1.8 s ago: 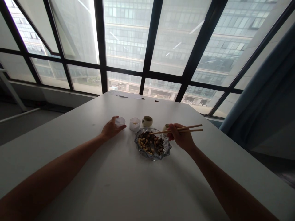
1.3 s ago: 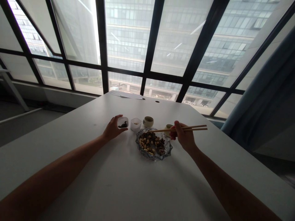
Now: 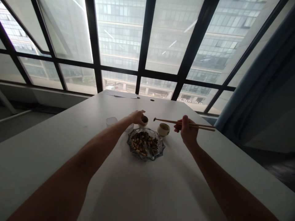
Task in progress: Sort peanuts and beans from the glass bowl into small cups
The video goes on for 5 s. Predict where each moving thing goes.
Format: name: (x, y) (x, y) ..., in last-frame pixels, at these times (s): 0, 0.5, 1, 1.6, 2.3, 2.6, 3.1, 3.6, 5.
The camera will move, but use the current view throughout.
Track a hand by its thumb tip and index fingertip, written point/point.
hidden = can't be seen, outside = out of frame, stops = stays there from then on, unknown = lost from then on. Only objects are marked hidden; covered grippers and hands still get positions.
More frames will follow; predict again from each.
pair of wooden chopsticks: (184, 124) (169, 123) (174, 132) (175, 138) (172, 133) (163, 130) (158, 130) (158, 134) (166, 129)
glass bowl of peanuts and beans: (146, 144) (146, 144) (146, 144) (146, 157) (145, 141) stops
left hand: (144, 125)/(145, 112) (146, 126)/(148, 111) (145, 126)/(144, 118) (127, 149)/(136, 144) (129, 131)/(133, 130) (125, 126)/(126, 123) (130, 136)/(129, 138) (117, 126)/(112, 115) (127, 122)/(123, 113)
right hand: (184, 114)/(178, 122) (164, 116)/(163, 122) (168, 124)/(167, 134) (166, 128)/(167, 140) (166, 126)/(164, 133) (158, 124)/(156, 131) (154, 123)/(152, 130) (152, 128)/(152, 136) (161, 121)/(159, 129)

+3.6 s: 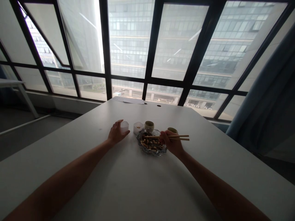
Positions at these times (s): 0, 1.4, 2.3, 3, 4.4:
pair of wooden chopsticks: (166, 137) (174, 132) (158, 122) (172, 134) (173, 135)
left hand: (128, 130)/(123, 120) (136, 126)/(133, 118) (140, 128)/(140, 119) (131, 131)/(127, 121) (128, 132)/(126, 120)
right hand: (161, 131)/(161, 139) (169, 125)/(167, 133) (156, 116)/(156, 123) (165, 129)/(165, 135) (174, 127)/(170, 133)

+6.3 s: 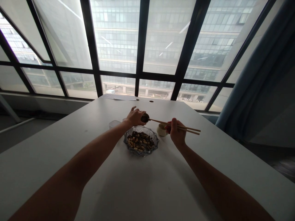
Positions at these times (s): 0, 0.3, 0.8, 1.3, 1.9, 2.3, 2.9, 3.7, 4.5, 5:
pair of wooden chopsticks: (175, 126) (171, 126) (171, 128) (166, 130) (170, 127) (166, 130) (166, 131) (162, 132) (161, 138) (163, 135)
left hand: (146, 123)/(146, 113) (149, 125)/(148, 114) (149, 125)/(142, 120) (141, 118)/(138, 113) (117, 131)/(110, 120) (116, 131)/(111, 122) stops
right hand: (173, 118)/(168, 124) (167, 120)/(164, 125) (166, 119)/(164, 129) (158, 124)/(160, 132) (164, 119)/(164, 129) (157, 124)/(159, 134) (157, 124)/(160, 134) (164, 122)/(162, 131) (163, 128)/(158, 136) (168, 126)/(163, 134)

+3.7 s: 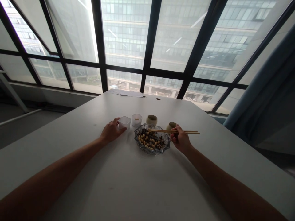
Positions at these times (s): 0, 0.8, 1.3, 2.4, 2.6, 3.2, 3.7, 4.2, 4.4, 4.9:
pair of wooden chopsticks: (173, 131) (174, 137) (174, 135) (177, 136) (176, 135) (179, 134) (182, 137) (179, 138) (181, 138) (203, 132)
left hand: (125, 128)/(120, 118) (125, 128)/(120, 118) (124, 129)/(119, 118) (123, 129)/(119, 119) (124, 129)/(119, 119) (125, 126)/(120, 117) (124, 125)/(117, 121) (123, 127)/(116, 121) (122, 124)/(113, 118) (170, 132)/(165, 120)
right hand: (176, 121)/(173, 130) (177, 128)/(170, 135) (180, 125)/(174, 133) (181, 127)/(172, 135) (180, 125)/(172, 134) (179, 125)/(172, 132) (185, 131)/(180, 135) (184, 130)/(178, 136) (185, 129)/(179, 135) (210, 125)/(201, 129)

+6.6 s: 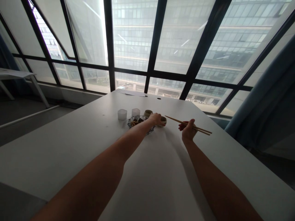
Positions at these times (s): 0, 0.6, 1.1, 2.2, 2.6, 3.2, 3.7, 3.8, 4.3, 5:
pair of wooden chopsticks: (189, 125) (174, 125) (161, 131) (159, 131) (167, 127) stops
left hand: (166, 126)/(160, 119) (132, 120)/(131, 113) (131, 122)/(132, 118) stops
right hand: (195, 118)/(184, 123) (179, 116)/(171, 123) (154, 126)/(157, 132) (153, 128)/(156, 134) (168, 119)/(163, 126) (172, 120)/(168, 126) (167, 120)/(164, 128) stops

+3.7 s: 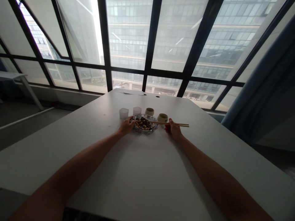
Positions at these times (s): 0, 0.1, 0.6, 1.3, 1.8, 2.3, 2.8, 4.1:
left hand: (133, 121)/(134, 116) (133, 121)/(134, 116) (133, 121)/(134, 116) (133, 121)/(134, 116) (132, 117)/(130, 115) (127, 113)/(121, 105) (126, 116)/(126, 106) (141, 113)/(140, 102)
right hand: (169, 117)/(167, 125) (168, 117)/(167, 125) (167, 119)/(167, 125) (167, 117)/(168, 124) (167, 117)/(169, 124) (167, 117)/(168, 124) (167, 117)/(168, 124) (170, 111)/(169, 119)

